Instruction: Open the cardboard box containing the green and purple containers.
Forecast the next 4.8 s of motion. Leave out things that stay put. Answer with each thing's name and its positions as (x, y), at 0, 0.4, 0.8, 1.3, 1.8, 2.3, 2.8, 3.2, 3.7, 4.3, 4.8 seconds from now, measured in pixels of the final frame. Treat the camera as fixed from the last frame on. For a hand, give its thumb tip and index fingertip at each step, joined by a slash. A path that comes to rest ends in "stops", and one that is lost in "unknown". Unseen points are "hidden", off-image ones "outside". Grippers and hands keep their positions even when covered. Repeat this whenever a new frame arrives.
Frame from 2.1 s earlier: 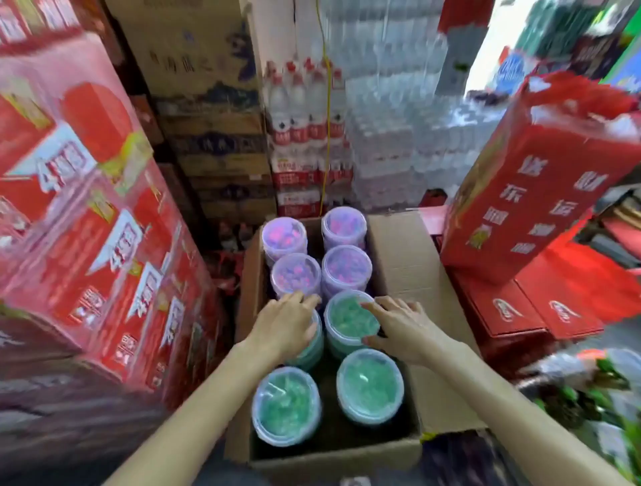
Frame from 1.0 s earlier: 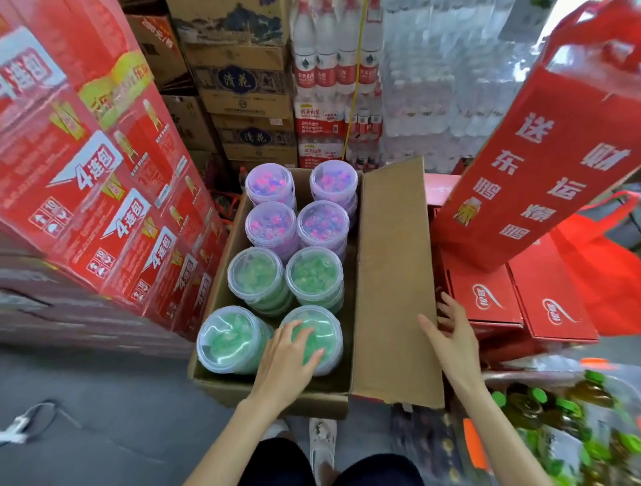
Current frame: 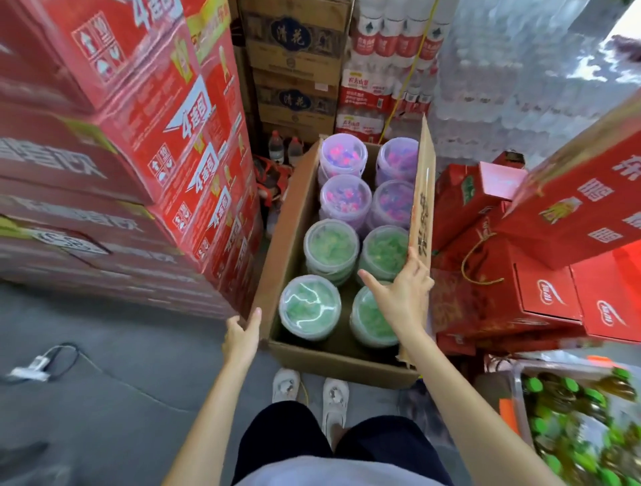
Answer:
cardboard box: (346, 266) (341, 262) (336, 263) (337, 258) (345, 258) (357, 256) (361, 253) (358, 246) (357, 245) (359, 245) (359, 255)
clear tub of green pods: (378, 316) (378, 316) (378, 316) (378, 316) (378, 316) (378, 316) (378, 316) (378, 316) (391, 319) stops
left hand: (257, 309)/(239, 317) (254, 304)/(248, 321) (244, 304)/(244, 315) (234, 312)/(244, 324) (225, 317)/(224, 311) (231, 283)/(225, 272) (263, 225)/(247, 210) (259, 215)/(251, 196) (260, 216)/(247, 190) (260, 221)/(251, 191) (261, 230)/(253, 199)
right hand: (362, 271)/(413, 248) (358, 271)/(410, 249) (357, 271)/(409, 250) (362, 271)/(412, 249) (373, 273)/(414, 249) (406, 272)/(446, 247) (457, 271)/(486, 233) (464, 262)/(480, 239) (448, 253)/(464, 235) (463, 253)/(467, 235) (469, 267)/(482, 245)

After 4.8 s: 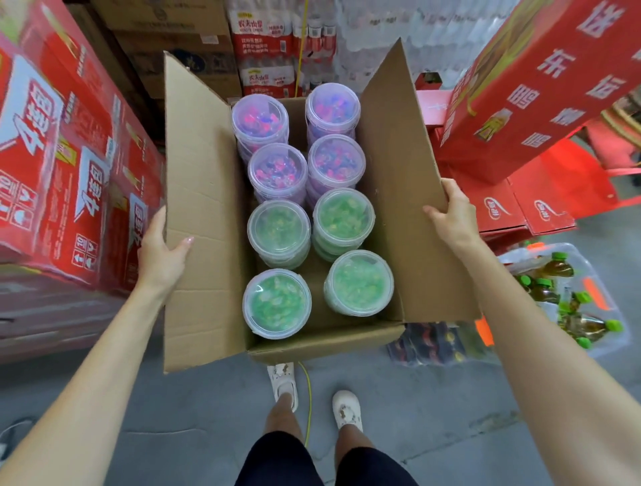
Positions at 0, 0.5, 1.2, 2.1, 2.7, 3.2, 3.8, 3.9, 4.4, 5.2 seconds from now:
cardboard box: (312, 230) (308, 314) outside outside outside outside outside outside outside outside
clear tub of green pods: (277, 304) (308, 436) outside outside outside outside outside outside hidden outside
clear tub of green pods: (360, 284) (381, 372) outside outside outside outside outside outside hidden outside
left hand: (193, 238)/(169, 204) (210, 402)/(173, 372) outside unknown
right hand: (425, 209)/(432, 183) (435, 291)/(427, 261) (265, 459)/(209, 467) outside outside outside unknown

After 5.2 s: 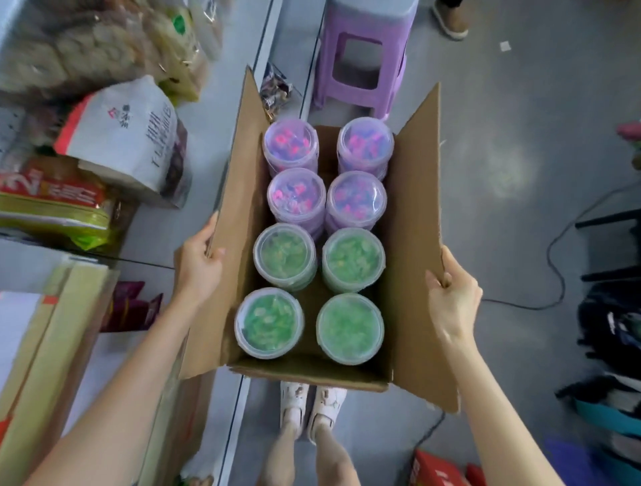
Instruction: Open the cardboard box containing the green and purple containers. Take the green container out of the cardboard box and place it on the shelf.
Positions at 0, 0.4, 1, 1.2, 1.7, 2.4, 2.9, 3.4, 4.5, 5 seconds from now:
cardboard box: (322, 256) (323, 237) (323, 247) (323, 247) (313, 247) (313, 247) (313, 247) (313, 247) hidden hidden
clear tub of green pods: (269, 323) (273, 304) (268, 324) (268, 324) (268, 324) (268, 323) (251, 343) outside hidden hidden
clear tub of green pods: (350, 329) (357, 308) (355, 328) (355, 328) (355, 328) (354, 327) (342, 348) outside hidden hidden
left hand: (223, 246)/(213, 210) (220, 225)/(206, 188) (226, 253)/(195, 214) (220, 270)/(192, 236) (248, 350)/(219, 330) (261, 341)/(258, 334) (238, 363)/(239, 358) outside unknown
right hand: (434, 274)/(437, 238) (437, 247)/(443, 212) (431, 270)/(465, 238) (427, 286)/(466, 256) (394, 369)/(426, 346) (350, 353)/(371, 342) (349, 381)/(363, 358) outside unknown

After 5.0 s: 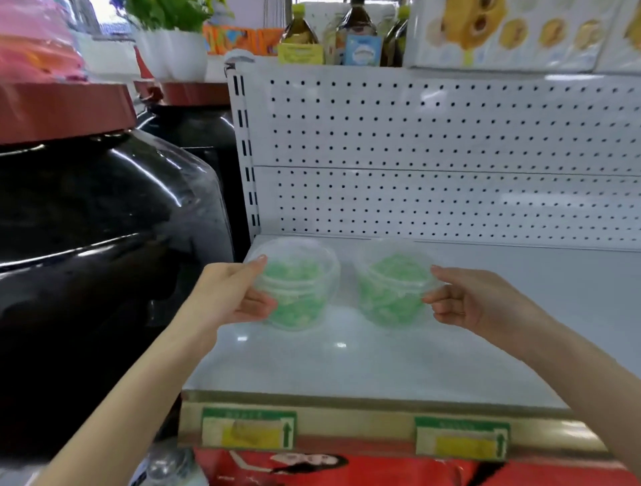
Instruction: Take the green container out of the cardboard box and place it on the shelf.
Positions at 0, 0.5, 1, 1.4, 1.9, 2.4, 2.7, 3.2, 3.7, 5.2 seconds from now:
clear tub of green pods: (294, 284) (314, 278) (319, 261) (310, 255) (299, 241) (293, 230) (288, 227) stops
clear tub of green pods: (395, 284) (393, 282) (389, 271) (390, 269) (370, 259) (359, 251) (352, 245) (345, 237) (354, 233) (353, 229)
left hand: (268, 251)/(270, 266) (343, 276)/(322, 254) (326, 270)/(328, 231) (300, 260)/(314, 234) (292, 244)/(303, 217) (285, 230)/(295, 209) (295, 224)/(294, 208) (294, 223)/(292, 210) (295, 222)/(293, 208) (303, 223)/(301, 211)
right hand: (429, 268)/(422, 275) (382, 272)/(382, 246) (384, 265)/(372, 245) (383, 262)/(372, 244) (364, 251)/(357, 235) (343, 242)/(341, 222) (334, 241)/(334, 221) (323, 220)/(335, 207) (347, 230)/(342, 211) (356, 231)/(348, 213)

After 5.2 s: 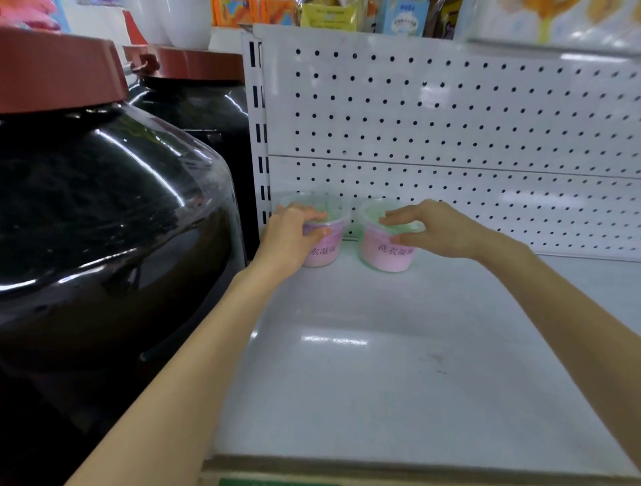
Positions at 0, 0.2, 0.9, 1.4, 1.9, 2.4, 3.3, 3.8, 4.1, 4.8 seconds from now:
left hand: (329, 227)/(326, 212) (327, 227)/(325, 212) (445, 261)/(430, 223) outside outside outside outside outside outside outside
right hand: (391, 239)/(380, 216) (379, 232)/(376, 214) (501, 280)/(501, 239) outside outside outside outside outside outside outside

